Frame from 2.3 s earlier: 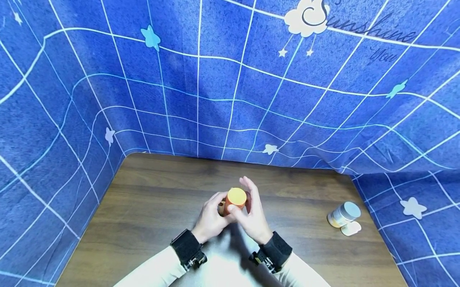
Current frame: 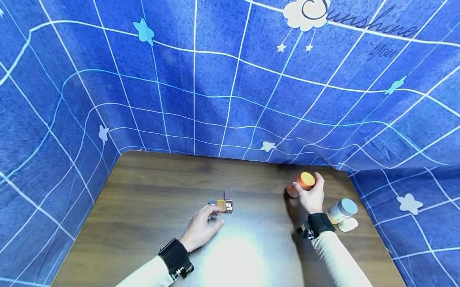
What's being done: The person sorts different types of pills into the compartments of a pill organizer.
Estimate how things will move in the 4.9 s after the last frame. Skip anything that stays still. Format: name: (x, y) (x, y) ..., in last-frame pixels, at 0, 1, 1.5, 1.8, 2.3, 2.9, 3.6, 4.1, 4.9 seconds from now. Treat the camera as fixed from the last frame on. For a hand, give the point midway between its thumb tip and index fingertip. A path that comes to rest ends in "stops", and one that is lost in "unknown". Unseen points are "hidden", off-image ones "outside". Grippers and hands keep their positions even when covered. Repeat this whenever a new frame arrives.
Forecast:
three-compartment pill organizer: (221, 206) (221, 206) (222, 206) (223, 206) (221, 205) (221, 205) (222, 204) (222, 204) (216, 193)
left hand: (225, 216) (223, 217) (222, 209) (227, 213) (226, 217) (226, 217) (226, 217) (226, 217) (215, 205)
right hand: (307, 178) (311, 177) (272, 173) (236, 187) (230, 190) (228, 209) stops

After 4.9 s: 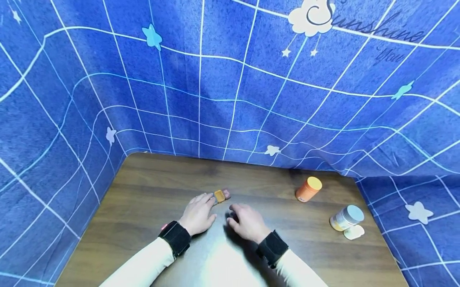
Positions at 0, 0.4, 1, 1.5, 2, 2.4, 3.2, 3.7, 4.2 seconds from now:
three-compartment pill organizer: (219, 196) (225, 210) stops
left hand: (219, 208) (221, 217) (221, 217) (222, 218) (222, 219) (222, 220) stops
right hand: (231, 214) (231, 215) (228, 215) (228, 215) (230, 201) (234, 198) (234, 199) (250, 201) (316, 193)

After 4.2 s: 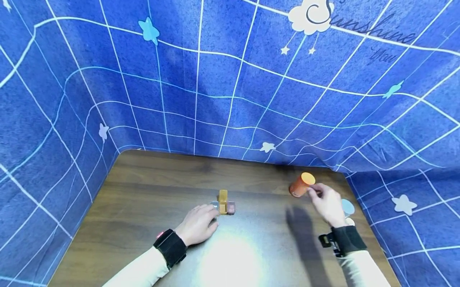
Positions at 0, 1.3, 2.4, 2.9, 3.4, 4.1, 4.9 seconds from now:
silver-blue pill bottle: (344, 210) (314, 189) (222, 204) (224, 204) (225, 208) (223, 201) (219, 194)
blue-grey bottle cap with orange inside: (347, 207) (325, 182) (225, 196) (227, 196) (227, 200) (225, 193) (221, 186)
left hand: (221, 218) (225, 223) (228, 204) (228, 204) (227, 207) (226, 198) (221, 190)
right hand: (310, 188) (323, 179) (226, 194) (228, 192) (227, 196) (227, 188) (222, 182)

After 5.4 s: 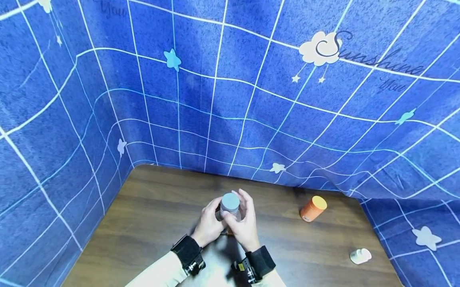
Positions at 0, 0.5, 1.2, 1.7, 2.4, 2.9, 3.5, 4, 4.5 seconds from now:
blue-grey bottle cap with orange inside: (230, 203) (234, 205) (234, 206) (234, 206) (235, 206) (235, 208) (247, 202) (255, 204) (259, 208)
left hand: (233, 207) (233, 210) (236, 211) (235, 211) (234, 212) (236, 213) stops
right hand: (235, 201) (236, 202) (236, 204) (241, 204) (240, 204) (238, 205) (251, 204) (255, 202) (259, 203)

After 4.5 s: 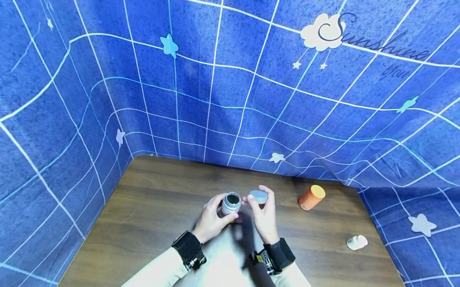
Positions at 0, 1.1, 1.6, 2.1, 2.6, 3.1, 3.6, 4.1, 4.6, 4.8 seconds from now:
silver-blue pill bottle: (231, 204) (227, 204) (228, 205) (228, 205) (229, 204) (229, 203) (233, 207) (236, 205) (244, 206) (246, 207)
blue-grey bottle cap with orange inside: (258, 198) (284, 197) (284, 207) stops
left hand: (236, 205) (233, 205) (233, 205) (233, 206) (235, 206) (233, 203) (235, 207) (237, 206) (228, 215) (225, 218)
right hand: (258, 193) (284, 196) (286, 204) (287, 202) (270, 191) (240, 206) (234, 207) (235, 206) (247, 205) (248, 206)

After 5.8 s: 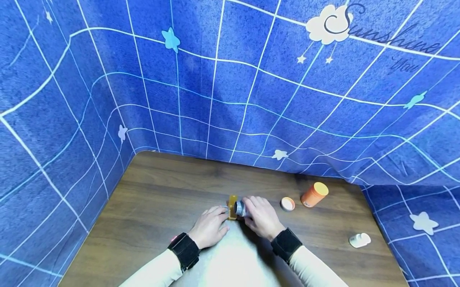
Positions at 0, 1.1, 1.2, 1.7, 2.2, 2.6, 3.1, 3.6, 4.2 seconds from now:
silver-blue pill bottle: (245, 208) (245, 204) (244, 203) (244, 200) (242, 202) (245, 206) (242, 207) (235, 205) (231, 204)
left hand: (231, 221) (230, 222) (230, 222) (230, 224) (230, 222) (231, 221) (241, 213) (240, 208) (236, 206)
right hand: (246, 209) (239, 206) (237, 207) (233, 208) (240, 205) (246, 206) (245, 205) (250, 200) (285, 200)

